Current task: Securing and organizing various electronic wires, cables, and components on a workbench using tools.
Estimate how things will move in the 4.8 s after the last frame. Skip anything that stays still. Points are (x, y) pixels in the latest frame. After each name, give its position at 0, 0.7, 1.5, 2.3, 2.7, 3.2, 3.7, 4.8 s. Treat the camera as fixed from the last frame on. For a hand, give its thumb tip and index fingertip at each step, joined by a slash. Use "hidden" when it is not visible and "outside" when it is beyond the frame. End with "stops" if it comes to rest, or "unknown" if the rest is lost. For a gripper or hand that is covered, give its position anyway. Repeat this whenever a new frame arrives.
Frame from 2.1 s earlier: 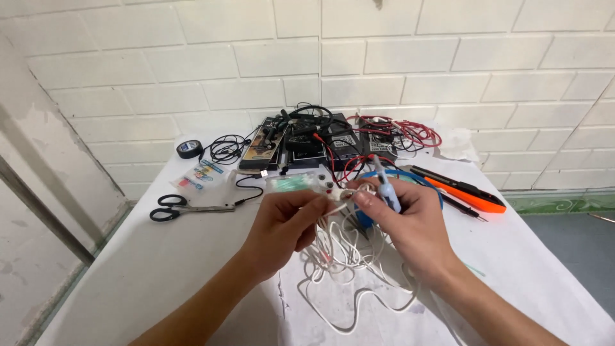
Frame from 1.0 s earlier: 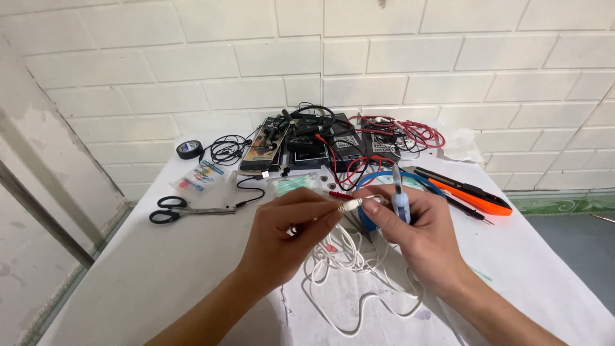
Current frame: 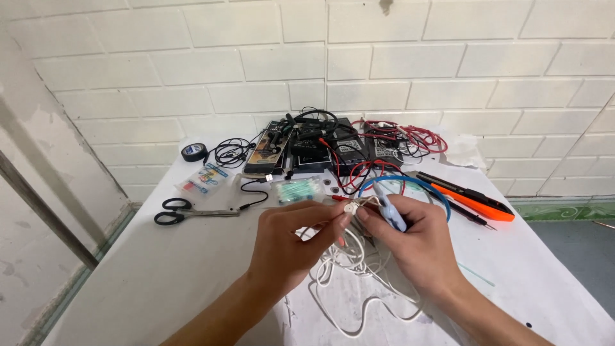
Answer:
light blue pen-shaped tool: (388, 208) (380, 213) (376, 217) (385, 199) (391, 193) (395, 194) (395, 196) (383, 197)
left hand: (346, 218)/(348, 218) (344, 226)/(341, 240) (343, 229)/(344, 238) (340, 218)/(345, 229) (344, 215)/(353, 213) (349, 223)/(354, 230) (355, 234)/(355, 224) (357, 230)/(357, 220)
right hand: (359, 214)/(364, 224) (358, 219)/(352, 227) (360, 229)/(356, 229) (358, 219)/(356, 221) (363, 201)/(354, 226) (365, 202)/(359, 229) (368, 209)/(364, 232) (358, 204)/(366, 222)

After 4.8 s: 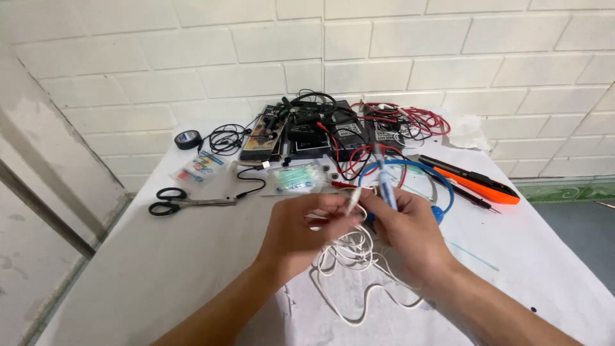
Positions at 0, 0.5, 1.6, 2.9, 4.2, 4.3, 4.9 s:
blue headphones: (408, 185) (408, 185) (408, 185) (408, 185) (389, 169) (399, 162) (352, 138)
tangled white cable: (353, 255) (337, 250) (329, 253) (354, 276) stops
light blue pen-shaped tool: (385, 185) (349, 197) (342, 209) (494, 123) (439, 222) (437, 227) (425, 187)
left hand: (359, 220)/(358, 209) (325, 193)/(332, 189) (321, 197)/(331, 204) (357, 272)/(333, 226) (359, 195)/(367, 167) (366, 197)/(374, 175) (360, 183)/(339, 164)
right hand: (359, 192)/(367, 211) (352, 207)/(350, 196) (341, 222)/(345, 224) (476, 123)/(471, 117) (412, 231)/(416, 194) (417, 225)/(412, 197) (424, 209)/(432, 150)

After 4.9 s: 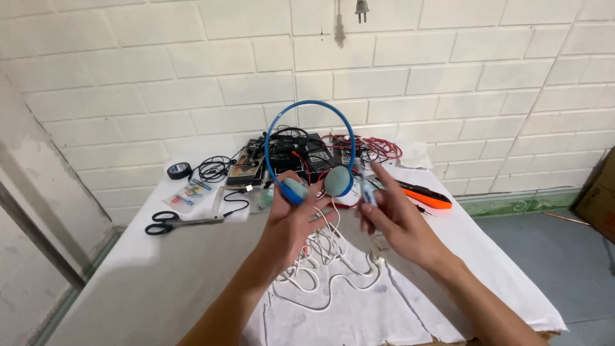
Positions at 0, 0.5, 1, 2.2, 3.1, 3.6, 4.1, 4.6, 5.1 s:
blue headphones: (310, 159) (318, 172) (334, 171) (321, 174) (331, 198) (315, 172) (320, 174) (313, 176) (298, 167)
light blue pen-shaped tool: (368, 194) (354, 196) (347, 198) (338, 207) (367, 182) (375, 189) (371, 166) (386, 152) (350, 185)
left hand: (318, 192)/(303, 179) (331, 192)/(319, 164) (330, 206)/(312, 189) (326, 209)/(309, 209) (325, 218)/(333, 196) (319, 199)/(305, 197) (322, 200)/(310, 197) (303, 201)/(297, 190) (285, 191)/(294, 197)
right hand: (368, 210)/(371, 166) (364, 199)/(341, 195) (359, 209)/(354, 199) (339, 218)/(338, 201) (350, 197)/(331, 185) (386, 201)/(370, 213) (377, 187)/(378, 168) (393, 173)/(391, 156) (354, 193)/(350, 194)

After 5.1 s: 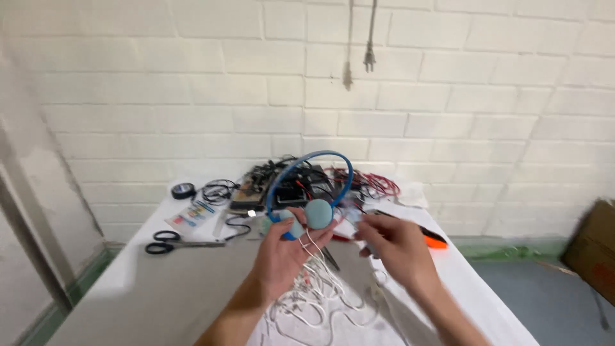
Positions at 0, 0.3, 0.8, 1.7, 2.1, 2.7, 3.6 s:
blue headphones: (307, 197) (316, 200) (253, 165) (142, 22) (150, 255) (235, 89) (338, 138)
tangled white cable: (312, 298) (312, 298) (312, 298) (277, 286) (256, 303) (373, 64) (366, 165)
light blue pen-shaped tool: (356, 218) (339, 225) (381, 226) (287, 223) (286, 300) (400, 43) hidden
left hand: (295, 219)/(302, 225) (302, 226)/(298, 222) (252, 190)/(258, 188) (153, 30)/(190, 51) (136, 293)/(131, 284) (247, 95)/(270, 119) (347, 161)/(328, 151)
right hand: (360, 226)/(355, 227) (345, 237)/(344, 226) (375, 235)/(373, 256) (277, 240)/(282, 221) (294, 310)/(307, 296) (374, 62)/(380, 80) (364, 156)/(371, 169)

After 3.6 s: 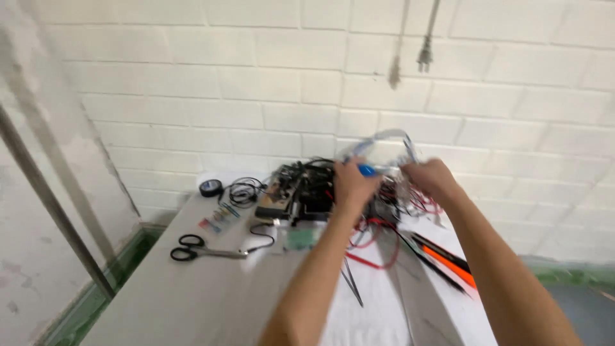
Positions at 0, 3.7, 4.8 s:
blue headphones: (377, 157) (358, 175) (358, 175)
tangled white cable: (408, 192) (404, 204) (404, 204)
light blue pen-shaped tool: hidden outside (399, 338)
black wired earphones: (244, 191) (272, 308) (287, 307)
left hand: (385, 176)/(363, 161) (260, 305)/(260, 295) (318, 237)/(327, 239)
right hand: (404, 169)/(411, 183) outside (340, 245)/(336, 237)

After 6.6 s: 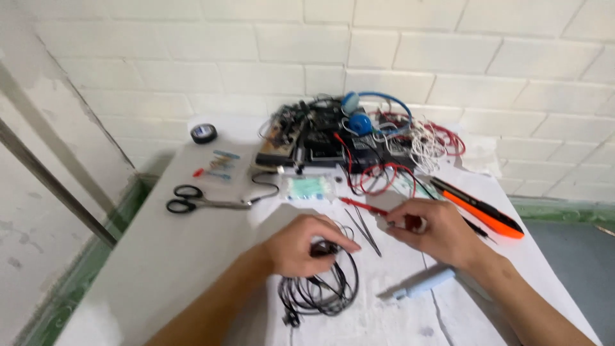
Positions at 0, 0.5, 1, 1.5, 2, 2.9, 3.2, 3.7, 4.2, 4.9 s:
black wired earphones: (319, 285) (313, 288) (319, 284) (321, 278) (326, 278) (335, 281) (338, 285) (344, 287) stops
small black ear tip: (389, 224) (337, 180) (320, 169) (304, 159) (398, 213) (390, 225) (389, 224) (378, 226) (368, 230) (376, 229)
left hand: (332, 258)/(358, 249) (341, 239)/(352, 238) (342, 234)/(347, 207) (335, 216)/(323, 196) (360, 194)/(365, 185) (375, 220)/(371, 213) (378, 222)/(372, 215) (371, 221)/(365, 214) (363, 224)/(360, 212) (366, 225)/(366, 212)
right hand: (391, 233)/(389, 221) (344, 175)/(336, 177) (327, 174)/(321, 170) (298, 166)/(299, 166) (402, 210)/(387, 204) (399, 228)/(389, 218) (395, 232)/(389, 217) (382, 237)/(380, 225) (377, 242)/(372, 231) (385, 239)/(383, 226)

